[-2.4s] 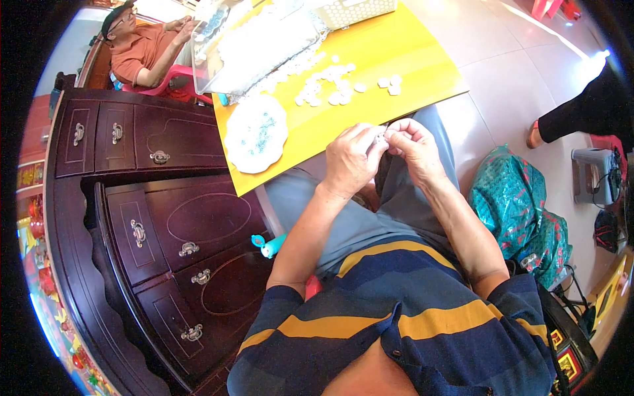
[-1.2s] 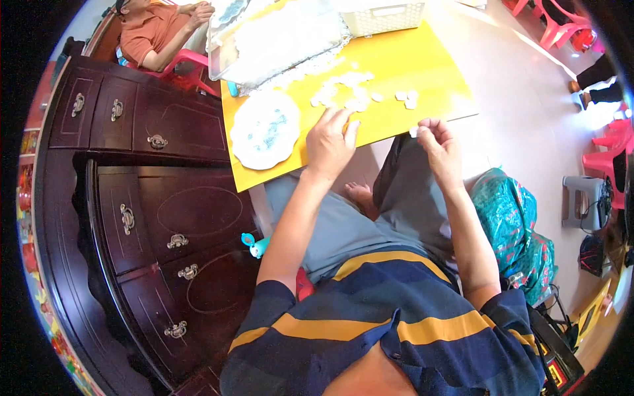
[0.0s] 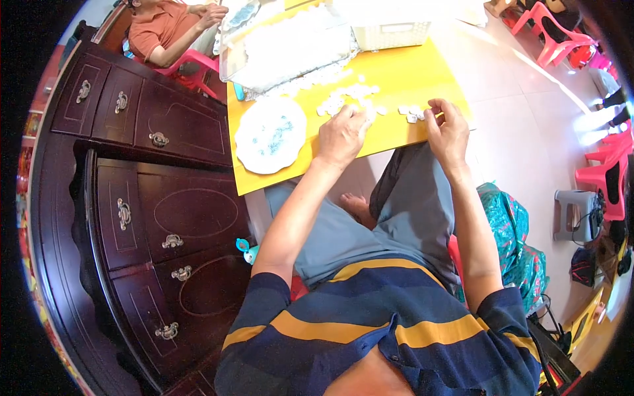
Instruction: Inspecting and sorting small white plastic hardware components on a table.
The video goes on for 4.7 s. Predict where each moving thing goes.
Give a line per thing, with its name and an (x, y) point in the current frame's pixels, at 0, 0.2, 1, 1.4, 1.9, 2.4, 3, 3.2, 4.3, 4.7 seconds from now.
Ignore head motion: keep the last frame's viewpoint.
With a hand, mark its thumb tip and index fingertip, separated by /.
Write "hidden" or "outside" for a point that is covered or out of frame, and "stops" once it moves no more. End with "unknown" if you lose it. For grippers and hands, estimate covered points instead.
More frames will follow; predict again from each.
small white plastic insert: hidden hidden hidden hidden hidden hidden hidden (378, 93) (372, 121) (401, 136)
left hand: (368, 124)/(367, 117) (369, 124)/(368, 117) (360, 123)/(355, 120) (350, 124)/(346, 124) (342, 124)/(340, 125) (343, 126)/(340, 126) (340, 122)/(339, 124) (339, 124)/(337, 127) (364, 132)/(363, 124) (353, 145)/(352, 143)
right hand: (428, 112)/(431, 104) (414, 114)/(417, 107) (387, 109)/(388, 106) (371, 97)/(375, 94) (365, 98)/(369, 98) (363, 100)/(370, 99) (372, 89)/(375, 87) (381, 96)/(385, 96) (377, 122)/(376, 124) (403, 135)/(402, 136)

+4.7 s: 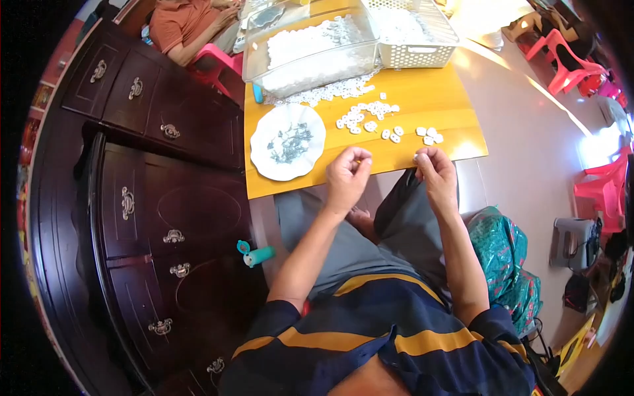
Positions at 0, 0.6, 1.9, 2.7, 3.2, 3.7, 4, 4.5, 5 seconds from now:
small white plastic insert: (416, 156) (408, 175) (402, 177) (400, 181) (413, 171) (413, 171) (416, 169) (426, 164) (422, 166)
round white plastic housing: (394, 138) (394, 138) (394, 138) (394, 138) (394, 138) (394, 143) (400, 151) (430, 203) (430, 203)
left hand: (368, 161)/(368, 158) (394, 179)/(396, 175) (396, 175)/(396, 162) (395, 176)/(397, 166) (391, 149)/(394, 137) (392, 149)/(392, 142) (398, 155)/(395, 153) (430, 203)/(432, 200) (427, 206)/(432, 198)
right hand: (419, 155)/(417, 156) (412, 174)/(410, 175) (406, 177)/(404, 175) (403, 180)/(402, 177) (418, 170)/(417, 167) (417, 170)/(416, 167) (420, 169)/(418, 165) (427, 166)/(426, 163) (424, 168)/(424, 164)

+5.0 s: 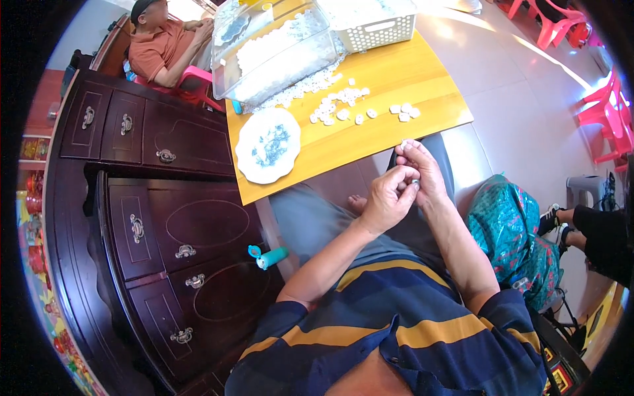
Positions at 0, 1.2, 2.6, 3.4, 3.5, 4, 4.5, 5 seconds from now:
small white plastic insert: (404, 145) (389, 154) (381, 158) (391, 153) (391, 153) (392, 151) hidden hidden
round white plastic housing: (415, 182) (381, 151) (381, 157) (390, 153) (390, 153) (392, 151) (385, 127) (392, 117)
left hand: (414, 185)/(418, 176) (377, 152)/(379, 144) (387, 159)/(388, 145) (391, 156)/(392, 145) (390, 156)/(391, 145) (394, 154)/(394, 145) (386, 133)/(384, 121) (296, 158)/(289, 148)
right hand: (407, 146)/(406, 143) (394, 153)/(392, 150) (390, 151)/(384, 151) (399, 151)/(394, 153) (399, 150)/(394, 152) (401, 150)/(396, 153) (403, 146)/(397, 147) (398, 149)/(394, 150)

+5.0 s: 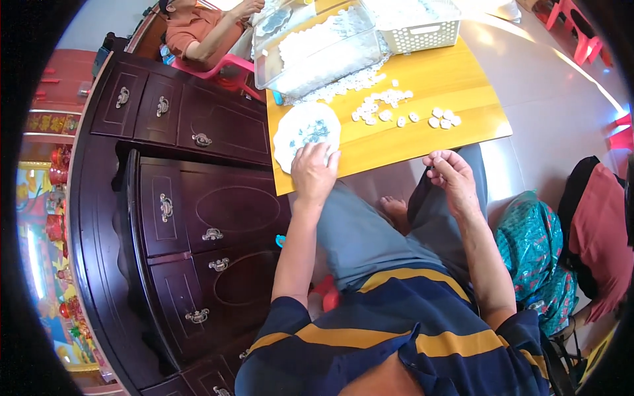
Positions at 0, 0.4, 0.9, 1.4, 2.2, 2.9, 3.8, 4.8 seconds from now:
small white plastic insert: hidden (334, 146) (349, 145) (366, 145) (430, 162) (431, 161) (424, 163) (420, 164)
left hand: (335, 154)/(329, 144) (316, 156)/(313, 150) (342, 155)/(336, 146) (360, 143)/(361, 142) (398, 139)/(397, 130) (396, 148)/(392, 135) (408, 161)/(409, 156) (414, 162)/(416, 160)
right hand: (437, 155)/(432, 156) (436, 158)/(432, 157) (434, 160)/(430, 159) (426, 165)/(421, 163) (434, 159)/(430, 164) (432, 157)/(432, 164) (429, 161)/(428, 159) (425, 166)/(424, 162)

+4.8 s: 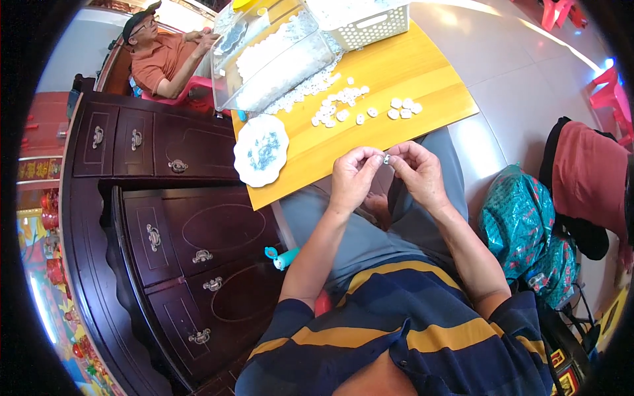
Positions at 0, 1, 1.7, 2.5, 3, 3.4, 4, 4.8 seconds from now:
round white plastic housing: (361, 119) (361, 119) (361, 119) (361, 127) (371, 152) (375, 157) (378, 157) (383, 161)
left hand: (379, 157)/(382, 155) (383, 157)/(384, 158) (353, 130)/(350, 120) (362, 131)/(358, 124) (372, 158)/(372, 144) (375, 162)/(377, 148) (376, 162)/(378, 149) (382, 165)/(386, 154)

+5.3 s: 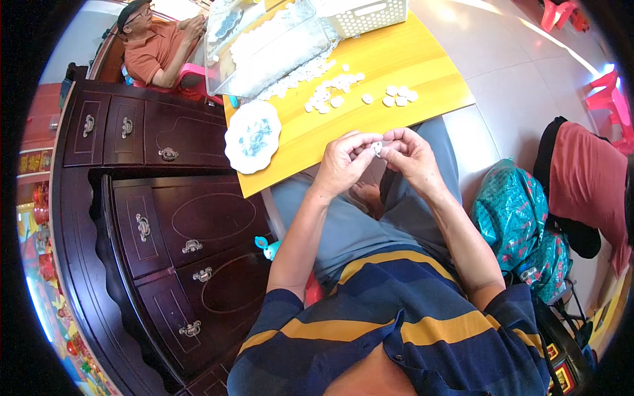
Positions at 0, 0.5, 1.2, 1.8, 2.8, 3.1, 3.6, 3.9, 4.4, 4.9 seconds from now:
round white plastic housing: (376, 148) (378, 150) (380, 145) (380, 147) (379, 150) (381, 146) (373, 124) (371, 114) (368, 99) (368, 99)
left hand: (375, 152)/(380, 141) (377, 152)/(381, 143) (385, 158)/(381, 135) (385, 155)/(381, 140) (382, 157)/(379, 147) (385, 154)/(383, 141) (373, 125)/(372, 122) (377, 114)/(376, 104) (334, 114)/(331, 100) (336, 116)/(331, 107)
right hand: (382, 149)/(383, 139) (383, 149)/(385, 140) (384, 145)/(383, 139) (391, 139)/(385, 143) (386, 148)/(380, 152) (388, 143)/(382, 149) (394, 135)/(388, 139) stops

